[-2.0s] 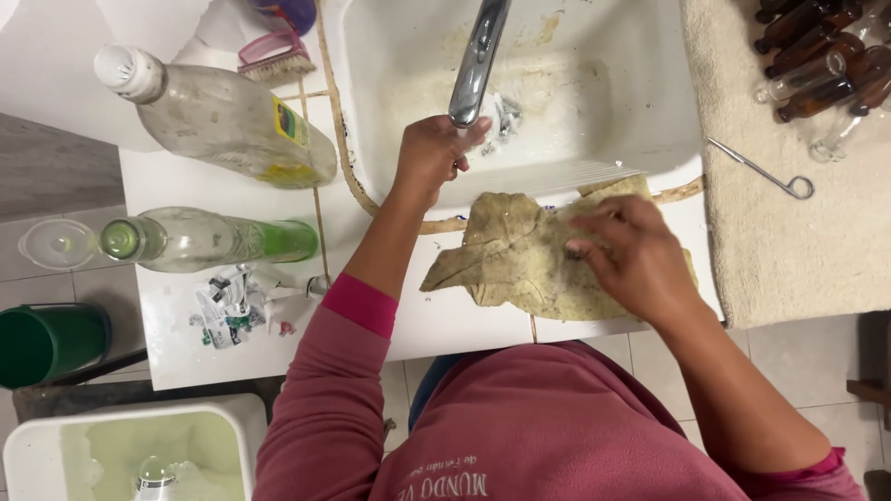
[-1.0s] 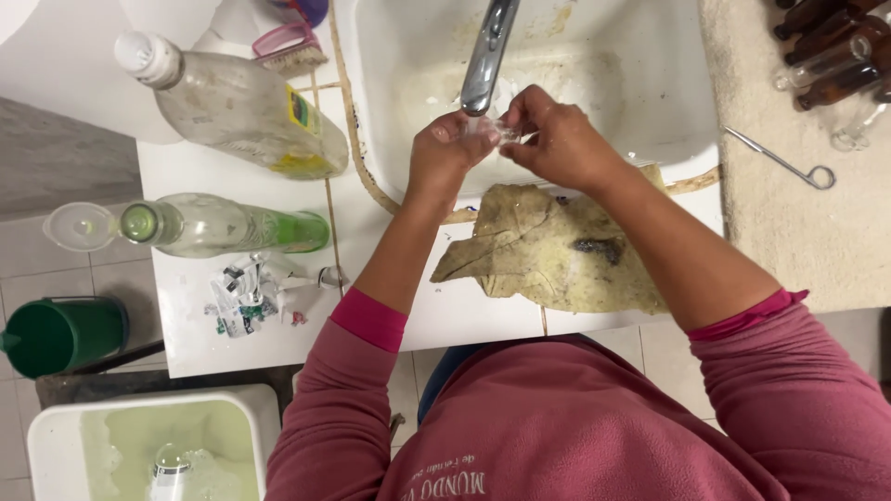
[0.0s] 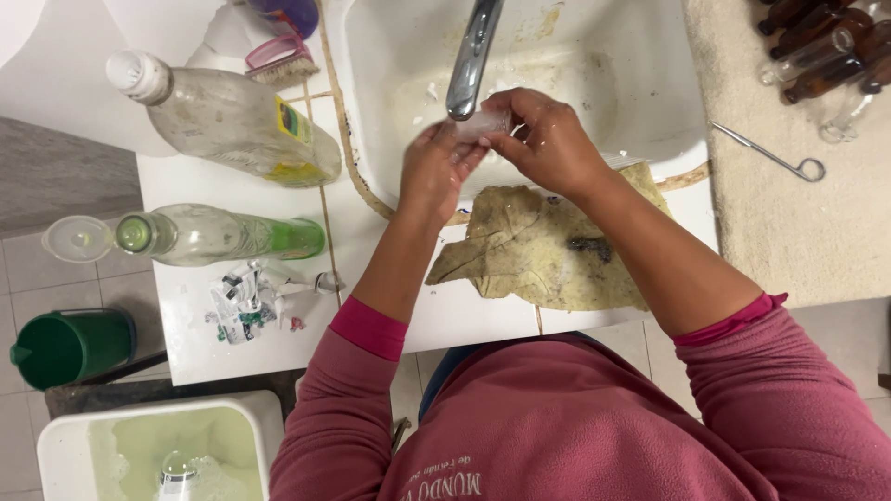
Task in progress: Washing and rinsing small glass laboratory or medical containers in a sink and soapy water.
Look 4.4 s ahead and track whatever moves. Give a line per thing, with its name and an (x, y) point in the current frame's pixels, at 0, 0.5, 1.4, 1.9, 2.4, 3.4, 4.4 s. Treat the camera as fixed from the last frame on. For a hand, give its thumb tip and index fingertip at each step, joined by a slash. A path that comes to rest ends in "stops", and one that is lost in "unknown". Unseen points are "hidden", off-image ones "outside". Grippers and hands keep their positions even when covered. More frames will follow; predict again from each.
small clear glass vial: (482, 127) (549, 84) (531, 75) (449, 133) (513, 124) (459, 132) (566, 68)
left hand: (456, 122)/(467, 119) (520, 100)/(529, 103) (444, 142)/(420, 120) (449, 152)/(444, 129) (494, 140)/(492, 127) (463, 128)/(452, 112) (564, 109)/(544, 43)
right hand: (489, 142)/(493, 107) (558, 91)/(550, 58) (522, 72)/(531, 36) (440, 140)/(444, 113) (528, 138)/(526, 108) (457, 153)/(470, 124) (553, 86)/(577, 33)

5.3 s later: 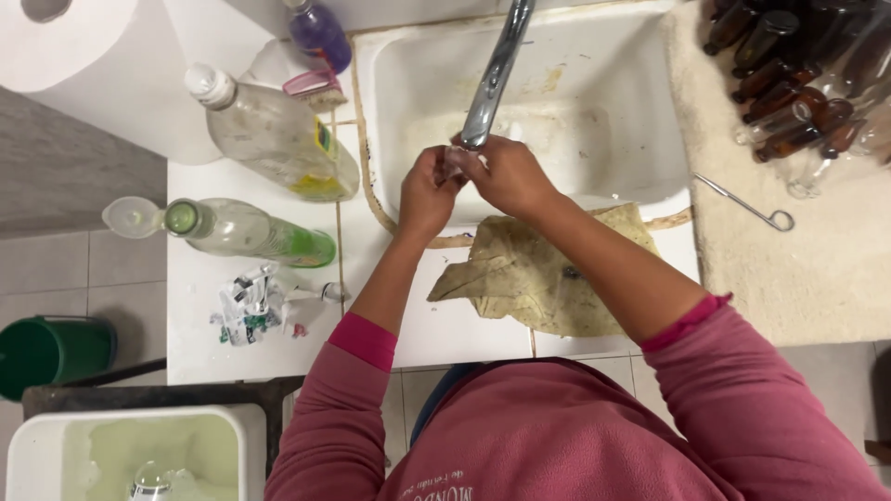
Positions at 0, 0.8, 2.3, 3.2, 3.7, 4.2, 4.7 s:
small clear glass vial: (457, 159) (533, 139) (553, 161) (550, 172) (530, 177) (475, 176) (462, 172)
left hand: (462, 175)/(455, 154) (527, 137)/(526, 108) (554, 172)/(544, 152) (533, 187)/(531, 161) (528, 191)/(518, 165) (475, 197)/(464, 174) (469, 195)/(460, 173)
right hand: (459, 153)/(461, 141) (548, 175)/(548, 137) (576, 168)/(571, 153) (578, 175)/(572, 160) (556, 184)/(551, 170) (487, 180)/(485, 163) (469, 170)/(474, 155)

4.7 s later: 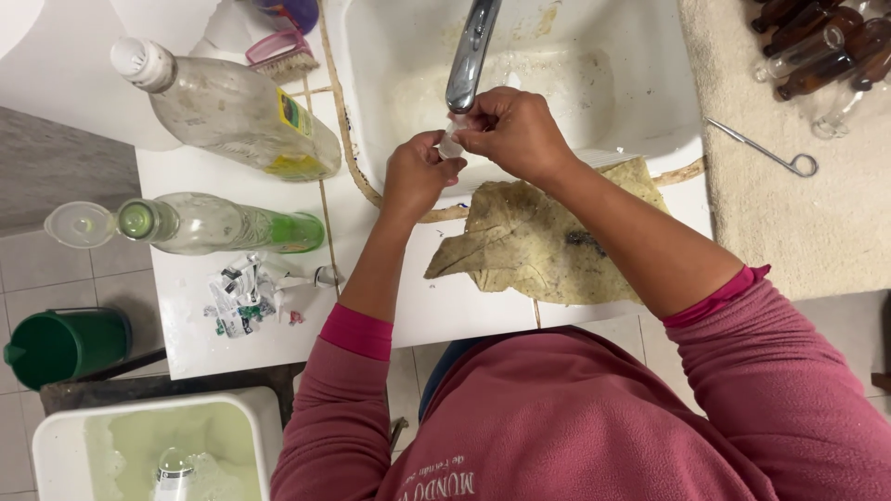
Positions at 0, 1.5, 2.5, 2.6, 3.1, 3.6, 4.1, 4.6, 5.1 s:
small clear glass vial: (454, 138) (521, 85) (471, 123) (468, 113) (594, 74) (624, 96) (624, 67) (670, 58) (825, 98)
left hand: (463, 162)/(453, 140) (447, 126)/(440, 123) (470, 127)/(455, 111) (462, 125)/(447, 109) (439, 91)/(421, 63) (597, 117)/(610, 78) (643, 90)/(629, 47) (664, 98)/(678, 30) (621, 125)/(618, 91)
right hand: (460, 134)/(465, 118) (521, 99)/(527, 58) (489, 102)/(469, 110) (494, 94)/(472, 104) (570, 89)/(596, 53) (608, 109)/(637, 68) (720, 114)/(740, 81) (696, 74)/(724, 30) (805, 103)/(845, 76)

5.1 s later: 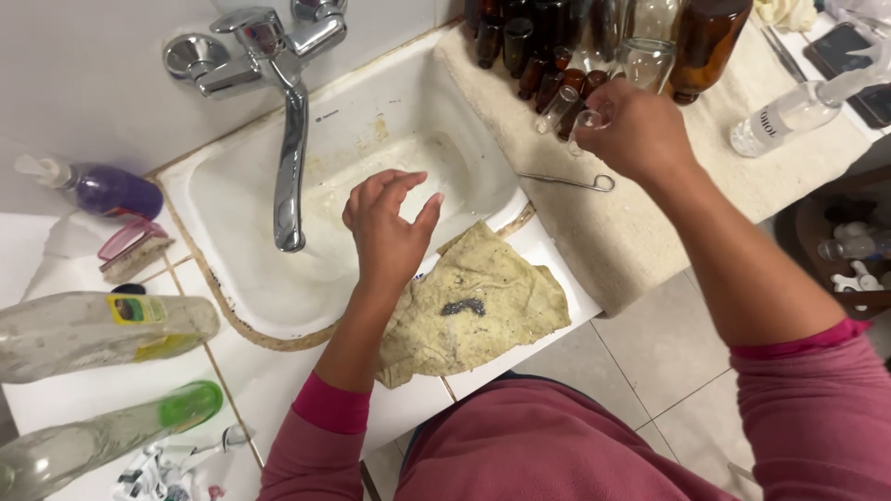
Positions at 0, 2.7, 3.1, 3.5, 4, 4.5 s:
left hand: (440, 203)/(424, 178) outside outside outside outside outside

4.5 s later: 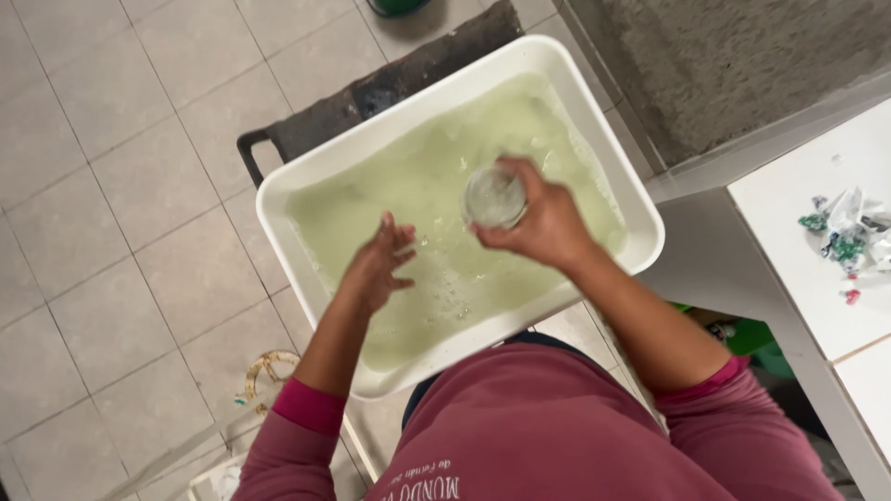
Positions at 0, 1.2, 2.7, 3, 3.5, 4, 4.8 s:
clear glass bottle with white label: (496, 199) (528, 156) outside outside outside outside outside
left hand: (387, 217)/(417, 237) (474, 217)/(452, 168) outside outside outside outside outside
right hand: (475, 231)/(501, 160) (500, 201)/(554, 107) outside outside outside outside outside

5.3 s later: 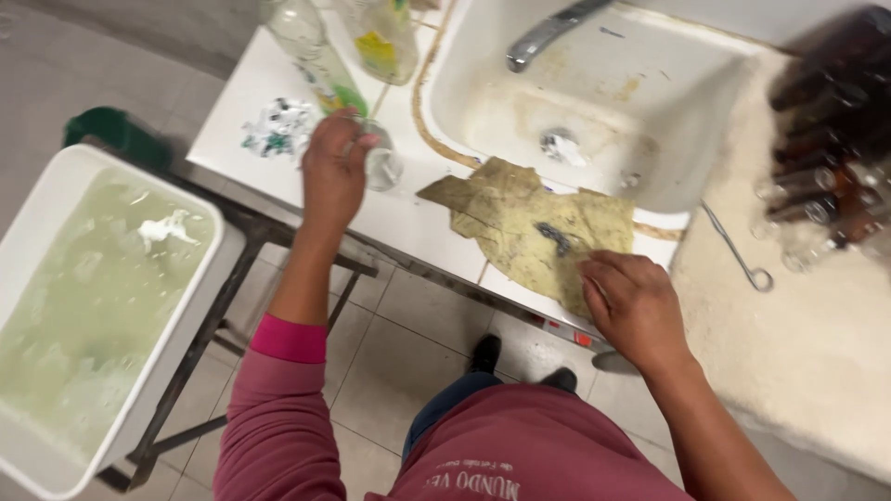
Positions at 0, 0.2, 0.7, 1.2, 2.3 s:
clear glass bottle with white label: (373, 156) (349, 152) (369, 141) stops
left hand: (374, 138)/(361, 138) (347, 131)/(323, 123) (662, 302)/(687, 271) (694, 359)/(743, 301) (795, 381)/(762, 270)
right hand: (588, 284)/(583, 269) (587, 273)/(587, 258) (748, 317)/(767, 294) (746, 325)/(782, 286) (851, 388)/(857, 301)

